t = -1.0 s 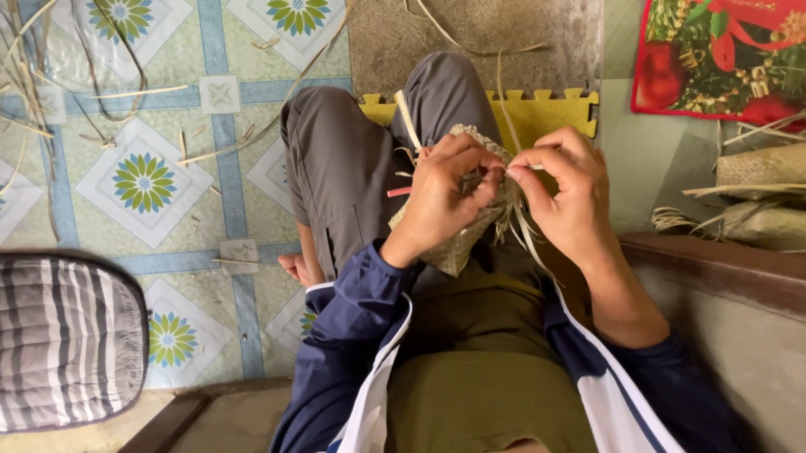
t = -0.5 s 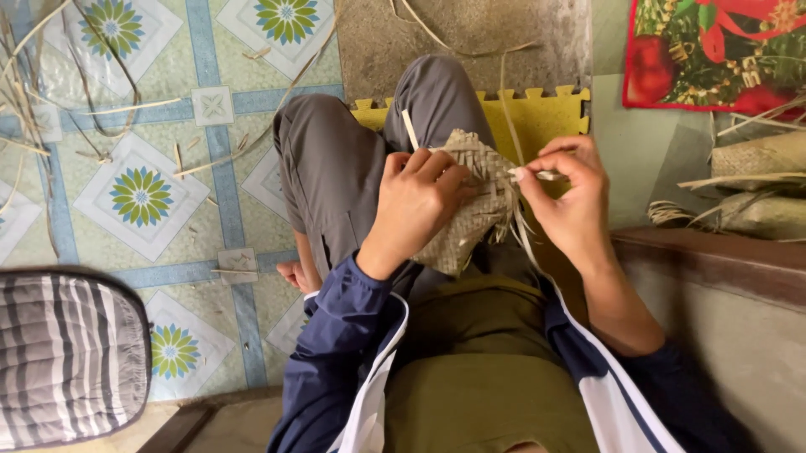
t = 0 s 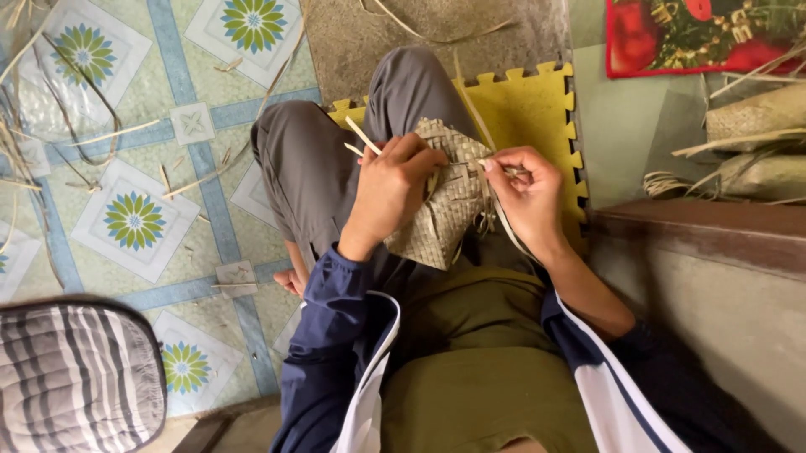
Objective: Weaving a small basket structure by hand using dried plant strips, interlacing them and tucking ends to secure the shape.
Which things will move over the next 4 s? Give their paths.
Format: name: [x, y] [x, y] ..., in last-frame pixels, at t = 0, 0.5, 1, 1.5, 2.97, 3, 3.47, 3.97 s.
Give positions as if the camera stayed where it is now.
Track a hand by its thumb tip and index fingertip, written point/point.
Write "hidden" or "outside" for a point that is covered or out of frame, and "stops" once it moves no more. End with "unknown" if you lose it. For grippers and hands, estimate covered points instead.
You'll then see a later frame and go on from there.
small woven basket: [442, 195] [438, 196] [429, 198] [427, 193] [430, 214] [430, 213] [430, 185] [437, 187]
left hand: [436, 165]/[445, 166] [427, 163]/[441, 162] [418, 162]/[430, 166] [413, 157]/[430, 160] [414, 174]/[408, 174] [414, 174]/[407, 175] [394, 159]/[394, 143] [391, 153]/[382, 109]
right hand: [490, 168]/[494, 165] [487, 161]/[491, 159] [472, 160]/[479, 158] [457, 158]/[460, 151] [422, 178]/[430, 172] [423, 176]/[431, 171] [426, 197]/[429, 195] [423, 169]/[421, 162]

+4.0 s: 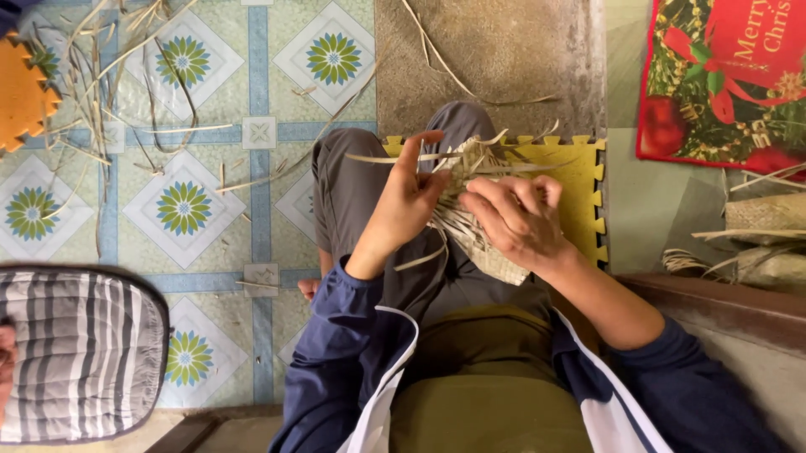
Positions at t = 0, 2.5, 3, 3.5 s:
small woven basket: [479, 211] [446, 180] [461, 192] [458, 190]
left hand: [442, 174]/[442, 135] [418, 194]/[410, 166] [445, 217]/[432, 175] [444, 229]/[443, 190]

